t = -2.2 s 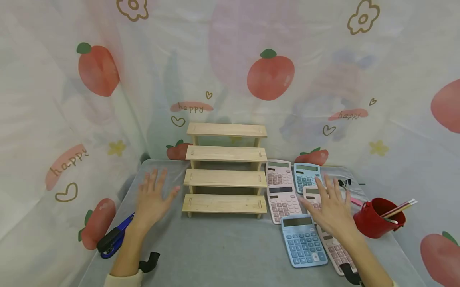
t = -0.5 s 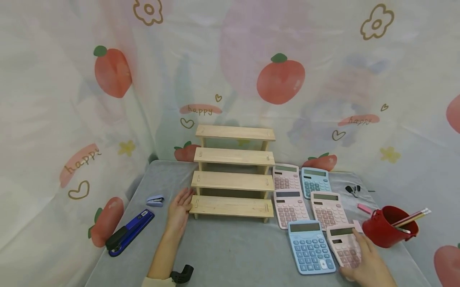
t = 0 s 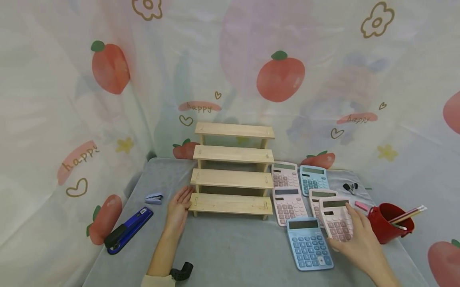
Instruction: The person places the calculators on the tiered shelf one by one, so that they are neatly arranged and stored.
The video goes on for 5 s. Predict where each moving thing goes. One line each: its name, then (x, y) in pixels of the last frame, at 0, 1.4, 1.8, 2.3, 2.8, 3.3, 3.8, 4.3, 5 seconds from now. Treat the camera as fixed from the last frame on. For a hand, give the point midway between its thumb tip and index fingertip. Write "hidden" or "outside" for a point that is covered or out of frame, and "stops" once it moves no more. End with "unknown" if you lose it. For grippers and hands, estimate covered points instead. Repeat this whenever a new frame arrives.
pink calculator: (339, 222) (238, 128) (224, 123) (220, 124) stops
blue calculator: (310, 243) (310, 243) (310, 243) (310, 243) (310, 243) (310, 243) (310, 243) (310, 243) (305, 228)
right hand: (341, 223) (237, 129) (219, 120) (212, 120) (227, 137) (267, 172) (295, 210) (300, 241) (302, 228)

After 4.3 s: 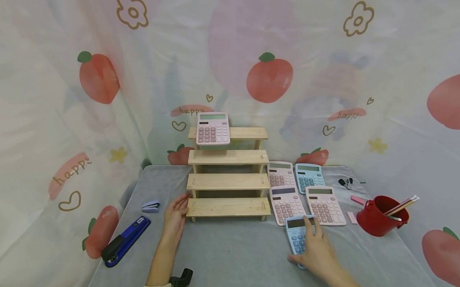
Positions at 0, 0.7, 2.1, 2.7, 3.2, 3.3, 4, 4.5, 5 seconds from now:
blue calculator: (306, 240) (301, 225) (266, 136) (250, 123) (248, 126) stops
right hand: (299, 240) (300, 226) (267, 135) (248, 119) (246, 120) (249, 119) (284, 148) (313, 179) (324, 206)

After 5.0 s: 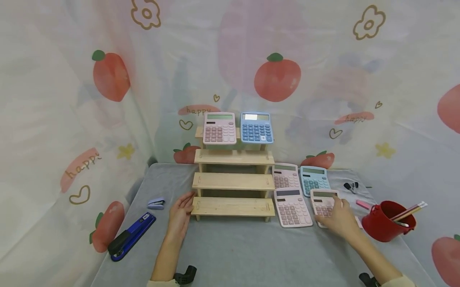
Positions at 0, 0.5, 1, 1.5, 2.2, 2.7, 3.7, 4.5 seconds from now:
pink calculator: (328, 208) (328, 208) (325, 204) (315, 185) (280, 174) (255, 170) (225, 159) (219, 156)
right hand: (329, 209) (329, 212) (330, 206) (320, 190) (284, 179) (259, 173) (223, 164) (212, 160)

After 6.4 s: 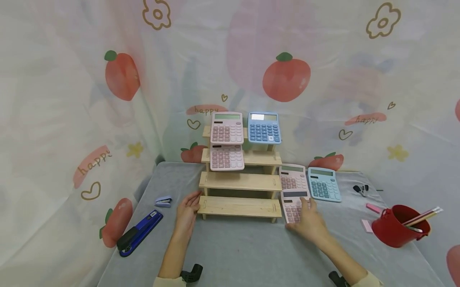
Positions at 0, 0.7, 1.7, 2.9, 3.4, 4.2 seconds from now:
pink calculator: (298, 209) (303, 200) (275, 170) (259, 156) stops
right hand: (297, 215) (304, 207) (278, 177) (255, 157) (257, 157) (301, 174)

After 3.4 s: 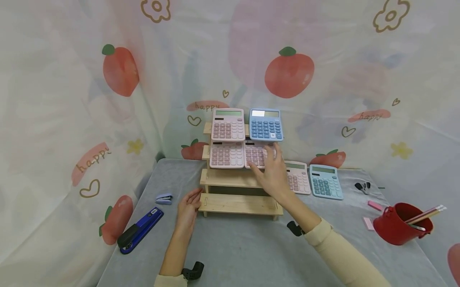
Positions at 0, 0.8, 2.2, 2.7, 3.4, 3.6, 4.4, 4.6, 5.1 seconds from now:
light teal calculator: (326, 182) (326, 182) (326, 179) (312, 181) (282, 191) (275, 191) (240, 184) (234, 183) (227, 180)
right hand: (259, 155) (303, 172) (329, 184) (317, 187) (287, 198) (280, 197) (242, 190) (235, 187) (223, 184)

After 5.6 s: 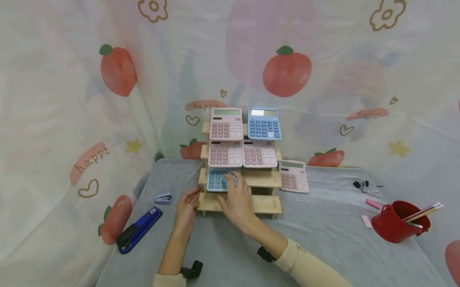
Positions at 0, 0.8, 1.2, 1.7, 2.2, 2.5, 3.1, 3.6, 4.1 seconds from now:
right hand: (221, 188) (247, 180) (275, 170) (293, 161) (292, 174) (292, 177) (294, 174) (298, 171) (300, 179)

